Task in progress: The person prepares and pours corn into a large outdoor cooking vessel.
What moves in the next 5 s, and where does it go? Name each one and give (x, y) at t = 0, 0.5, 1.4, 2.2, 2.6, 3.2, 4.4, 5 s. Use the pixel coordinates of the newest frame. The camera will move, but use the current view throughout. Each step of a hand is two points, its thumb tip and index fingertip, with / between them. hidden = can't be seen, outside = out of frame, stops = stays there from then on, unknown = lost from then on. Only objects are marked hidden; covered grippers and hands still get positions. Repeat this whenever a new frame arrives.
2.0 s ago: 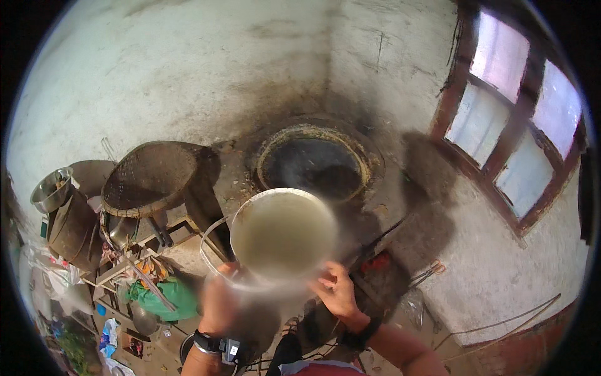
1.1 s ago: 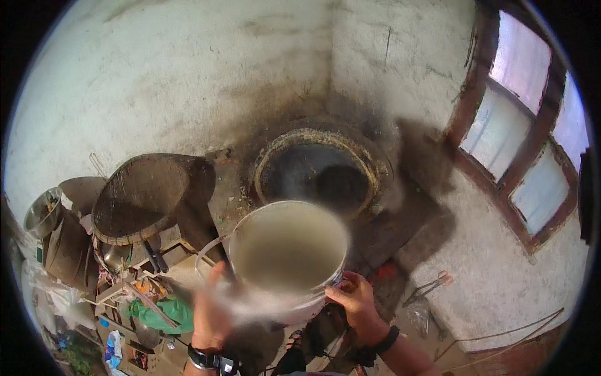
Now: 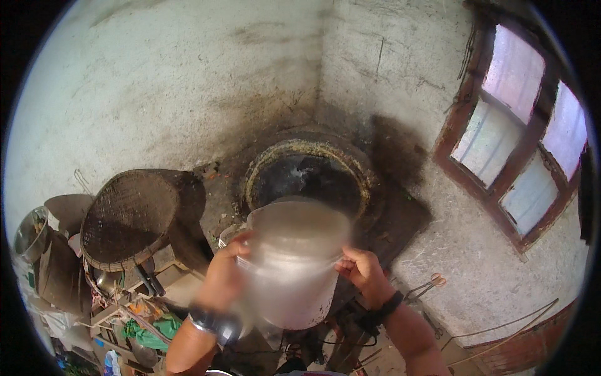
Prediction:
stained white plastic bucket with handle: (296, 264) (300, 258) (303, 240) (308, 235) (301, 238) (295, 236) (309, 227) (299, 273)
left hand: (246, 247)/(258, 236) (259, 235)/(273, 228) (275, 217)/(281, 212) (285, 203)/(289, 201) (295, 209)/(289, 198) (287, 304)/(292, 294) (254, 308)/(256, 292) outside
right hand: (347, 244)/(343, 250) (350, 228)/(346, 232) (353, 208)/(352, 215) (345, 210)/(342, 202) (318, 215)/(318, 205) (321, 201)/(332, 199) (334, 184)/(337, 184) (330, 203)/(336, 206)

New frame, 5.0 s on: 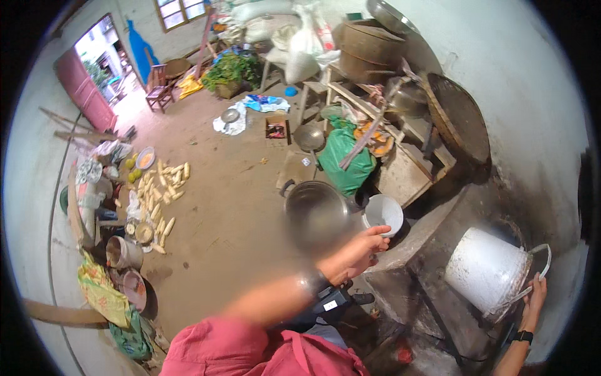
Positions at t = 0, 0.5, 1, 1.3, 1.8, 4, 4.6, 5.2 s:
stained white plastic bucket with handle: (488, 271) (418, 289) (231, 189) (210, 154) (241, 154) hidden hidden hidden
left hand: (386, 244)/(390, 229) (288, 226)/(297, 206) (130, 190)/(135, 180) (114, 196)/(117, 190) (126, 186)/(128, 186) (128, 132)/(129, 133) (145, 146)/(146, 148) (158, 159)/(159, 162)
right hand: (539, 272)/(536, 278) (515, 229)/(513, 226) (274, 125)/(278, 121) (229, 123)/(231, 125) (250, 138)/(252, 140) (205, 72)/(205, 74) (162, 91)/(163, 93) (164, 89)/(167, 92)

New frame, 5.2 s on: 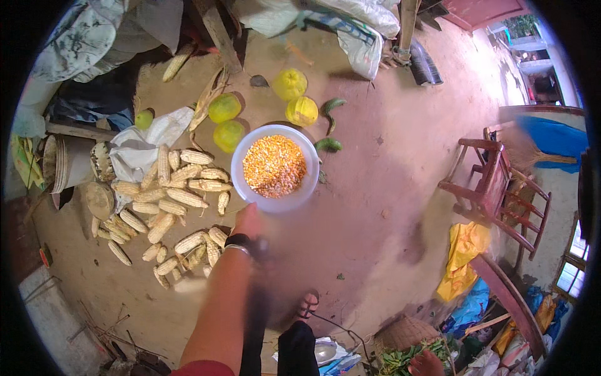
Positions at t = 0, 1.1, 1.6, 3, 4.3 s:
pale blue plastic basin of corn kernels: (274, 168) (264, 251) hidden hidden hidden
left hand: (263, 216)/(257, 214) (250, 293)/(255, 291) unknown
right hand: (434, 353)/(424, 347) (470, 355)/(461, 349) unknown

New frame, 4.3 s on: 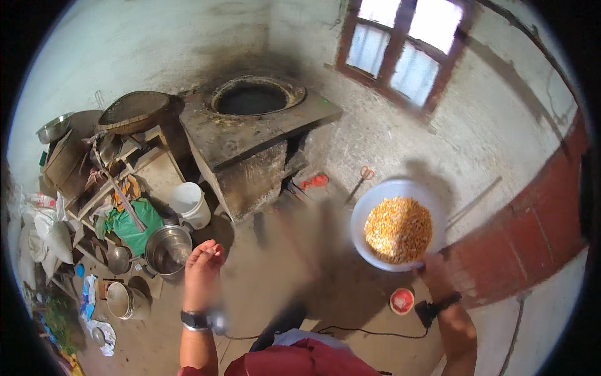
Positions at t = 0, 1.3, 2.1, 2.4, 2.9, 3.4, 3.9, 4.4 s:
pale blue plastic basin of corn kernels: (398, 226) (301, 67) (285, 66) (285, 65) (289, 63) (283, 69) (210, 131) (161, 319)
left hand: (210, 251)/(213, 244) (213, 212)/(210, 211) (240, 213)/(235, 214) (241, 213)/(235, 215) (243, 202)/(237, 205) (244, 200)/(240, 201) (250, 320)/(243, 322) outside
right hand: (419, 262)/(417, 264) (317, 77)/(316, 79) (295, 74)/(296, 76) (296, 73)/(297, 74) (300, 73)/(302, 74) (301, 87)/(301, 87) (246, 130)/(241, 132) (178, 270)/(177, 276)

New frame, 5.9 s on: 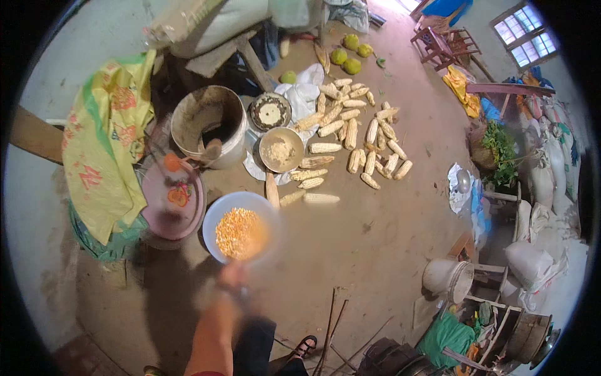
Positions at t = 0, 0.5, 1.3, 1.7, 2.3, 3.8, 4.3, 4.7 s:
pale blue plastic basin of corn kernels: (240, 228) (236, 208) stops
left hand: (236, 261)/(238, 262) (238, 254)/(239, 257) (342, 259)/(349, 224) unknown
right hand: outside (458, 374)/(449, 372) (511, 343)/(505, 344) unknown

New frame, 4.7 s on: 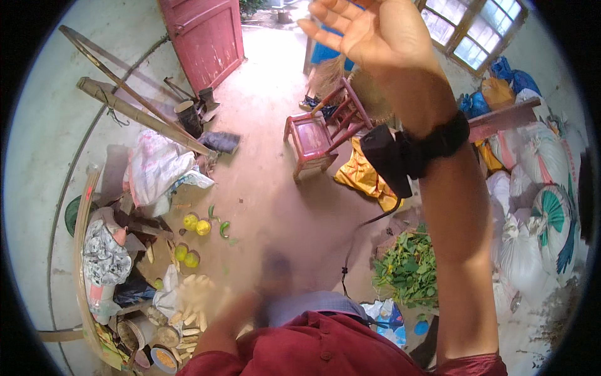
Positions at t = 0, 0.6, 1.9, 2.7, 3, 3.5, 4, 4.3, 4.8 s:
left hand: (292, 289)/(291, 281) (269, 159)/(269, 157) (255, 27)/(260, 28) (273, 3)/(277, 3) (271, 0)/(276, 2) (250, 9)/(254, 8) (246, 5)/(249, 6) (251, 1)/(253, 1) outside
right hand: outside outside (273, 15)/(271, 15) (285, 12)/(286, 14) (289, 13)/(289, 16) (287, 10)/(287, 13) (280, 15)/(280, 17) (294, 26)/(294, 28) (280, 15)/(280, 18)

